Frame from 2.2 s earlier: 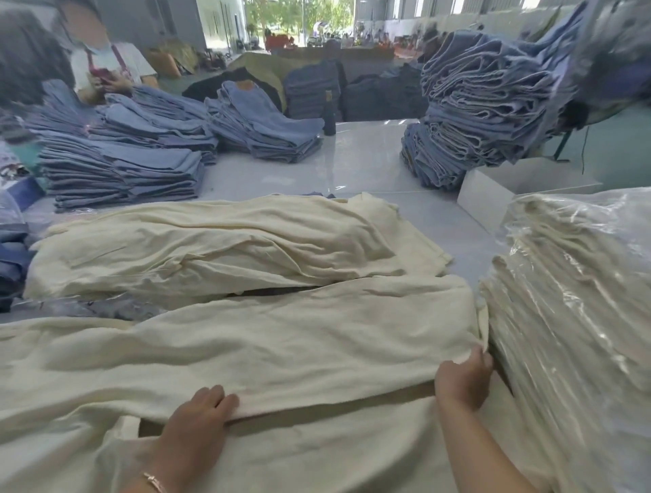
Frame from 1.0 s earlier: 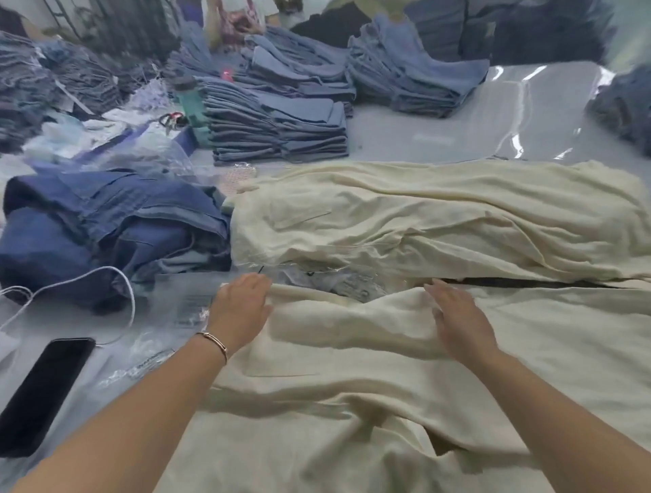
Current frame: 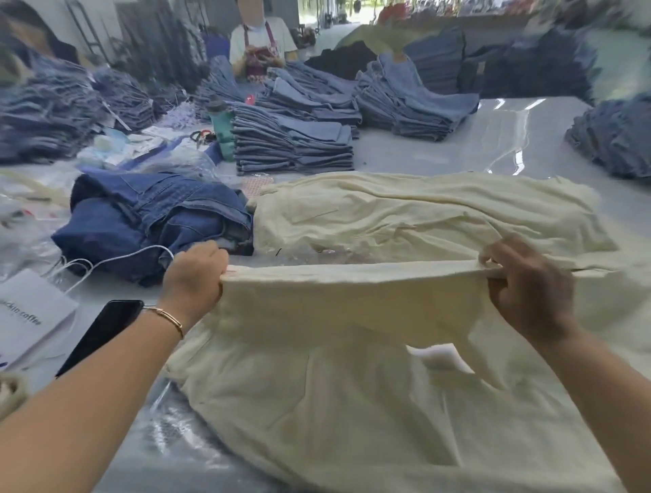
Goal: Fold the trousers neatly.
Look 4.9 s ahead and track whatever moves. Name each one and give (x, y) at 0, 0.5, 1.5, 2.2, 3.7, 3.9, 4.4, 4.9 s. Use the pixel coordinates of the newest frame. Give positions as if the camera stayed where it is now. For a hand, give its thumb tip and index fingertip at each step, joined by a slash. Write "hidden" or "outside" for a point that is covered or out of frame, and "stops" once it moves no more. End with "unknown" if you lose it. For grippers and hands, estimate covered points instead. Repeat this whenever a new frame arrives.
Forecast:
beige trousers: (417, 361) (445, 436) (491, 437) (569, 425) (499, 440) (502, 426) (588, 443) outside
left hand: (209, 271)/(216, 274) (195, 384)/(204, 366) (464, 350)/(462, 344) (424, 316)/(415, 324) outside outside outside outside
right hand: (502, 265)/(489, 261) outside (613, 402)/(560, 371) outside outside outside outside outside

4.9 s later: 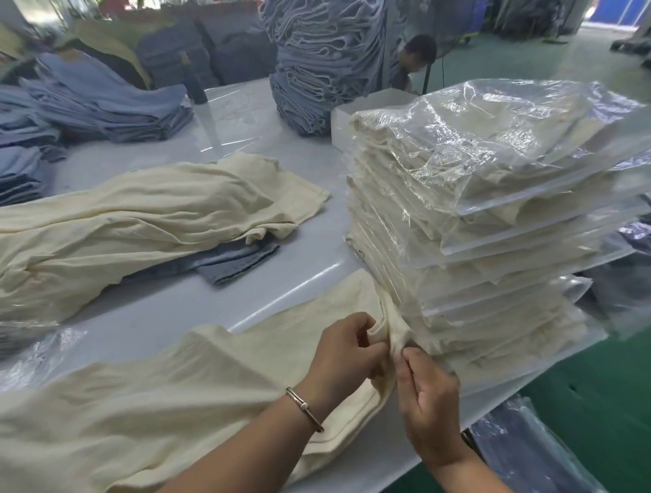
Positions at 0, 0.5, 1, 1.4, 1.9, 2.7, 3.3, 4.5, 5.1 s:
beige trousers: (188, 401) (192, 400) (218, 387) (284, 383) (271, 356) (193, 369) (148, 411) (128, 428) (129, 437)
left hand: (379, 349)/(375, 346) (368, 351)/(369, 355) (354, 347)/(382, 351) (340, 303)/(351, 298) (282, 267)/(287, 265) (207, 361)/(194, 364) outside/(42, 482) outside outside
right hand: (401, 353)/(394, 370) (383, 340)/(385, 336) (385, 370)/(394, 357) (387, 406)/(387, 401) (372, 318)/(368, 288) (297, 409)/(264, 369) (281, 388)/(250, 361) (270, 370)/(273, 331) (143, 399)/(135, 362)

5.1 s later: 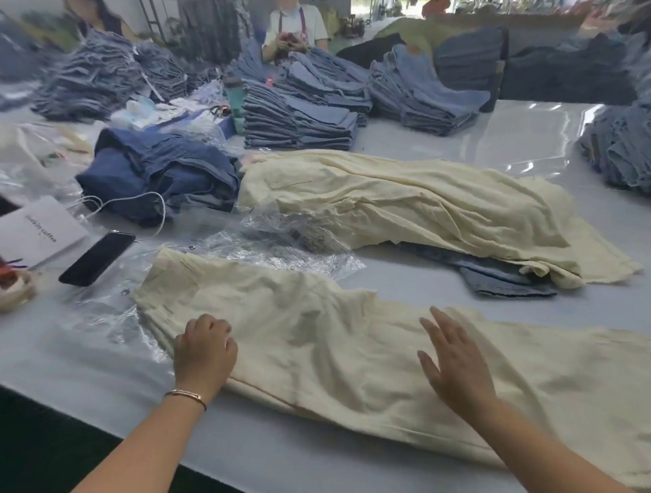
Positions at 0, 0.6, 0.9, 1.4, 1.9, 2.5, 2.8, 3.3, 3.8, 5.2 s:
beige trousers: (371, 366) (331, 350) (320, 347) (320, 352) (326, 354) (334, 360) (336, 356) (336, 356) (336, 356) (427, 377)
left hand: (225, 348)/(224, 339) (174, 257)/(164, 268) (141, 230)/(133, 238) (132, 259)/(137, 268) (145, 251)/(150, 253) (155, 259)/(152, 248) (186, 276)/(194, 255) (185, 281)/(184, 262) (248, 318)/(249, 292) (567, 358)/(559, 347)
right hand: (421, 355)/(424, 322) (355, 331)/(372, 314) (359, 325)/(378, 307) (355, 324)/(381, 306) (354, 323)/(379, 307) (353, 325)/(378, 308) (354, 323)/(378, 306) (354, 322)/(380, 306) (444, 367)/(470, 352) outside

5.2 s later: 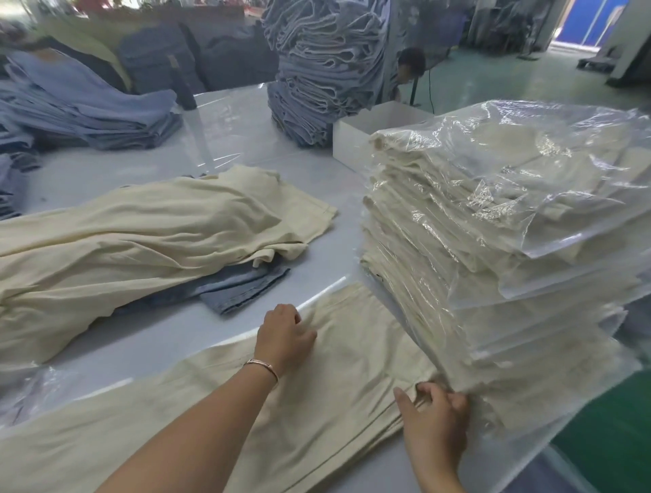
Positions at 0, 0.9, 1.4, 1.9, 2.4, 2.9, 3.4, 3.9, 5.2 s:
beige trousers: (244, 412) (233, 402) (174, 431) (125, 470) outside outside outside outside outside
left hand: (309, 328)/(299, 323) (306, 339)/(297, 311) (282, 394)/(259, 351) (247, 381)/(239, 353) outside outside outside (166, 376)/(167, 368) outside
right hand: (395, 389)/(412, 391) (405, 364)/(410, 374) (414, 318)/(417, 331) (385, 301)/(378, 312) outside outside outside outside outside/(63, 489)

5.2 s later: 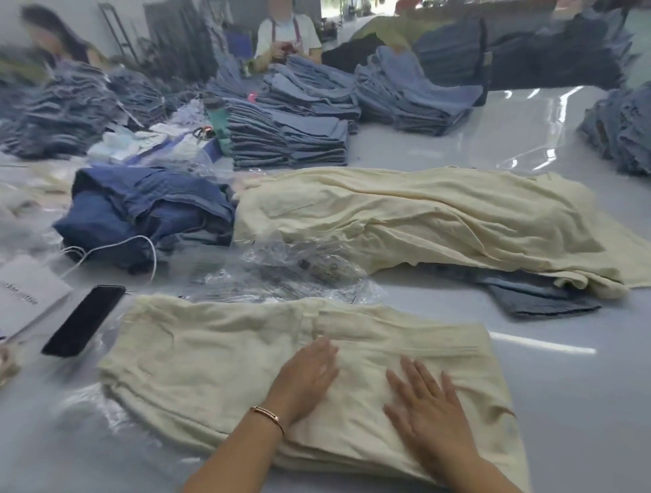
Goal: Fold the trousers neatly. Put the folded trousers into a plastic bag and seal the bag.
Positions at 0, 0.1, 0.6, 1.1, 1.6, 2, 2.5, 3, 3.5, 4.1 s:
beige trousers: (320, 386) (320, 386) (308, 380) (312, 383) (387, 371) (390, 401) (453, 405) (463, 403) stops
clear plastic bag: hidden hidden hidden hidden (192, 352) (192, 352) (192, 352) (220, 357) (185, 352) (181, 367)
left hand: (336, 361)/(336, 338) (294, 352)/(294, 338) (147, 383)/(116, 392) (158, 326)/(152, 330) (413, 423)/(410, 393) (309, 368)/(305, 352) (365, 377)/(358, 369) (184, 428)/(206, 409) (191, 390)/(199, 394) (255, 432)/(261, 407)
right hand: (385, 404)/(386, 372) (372, 390)/(379, 355) (285, 381)/(291, 345) (287, 371)/(297, 340) (435, 364)/(427, 344) (480, 404)/(510, 397) (554, 415)/(577, 397) (359, 396)/(365, 356) (279, 400)/(275, 394) (284, 375)/(289, 379)

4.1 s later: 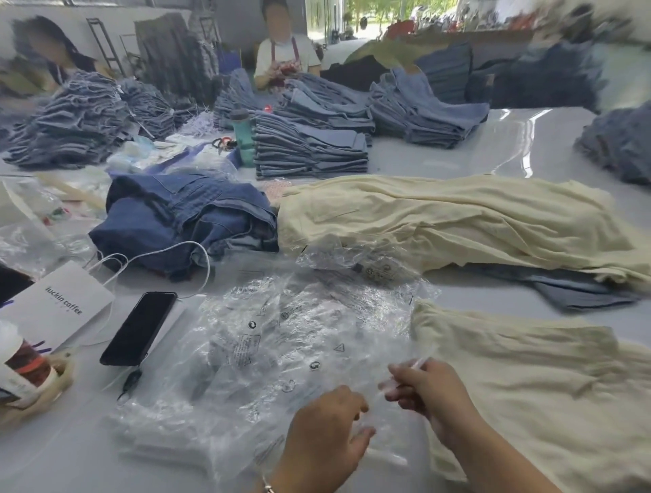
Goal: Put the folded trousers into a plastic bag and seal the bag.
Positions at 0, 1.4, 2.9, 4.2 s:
clear plastic bag: (300, 361) (368, 349) (348, 354) (334, 356)
left hand: (379, 422)/(373, 399) (302, 253)/(307, 276) (430, 367)/(414, 366) (431, 379)/(415, 387)
right hand: (386, 368)/(391, 372) (462, 360)/(459, 350) (542, 416)/(500, 395) (521, 359)/(502, 336)

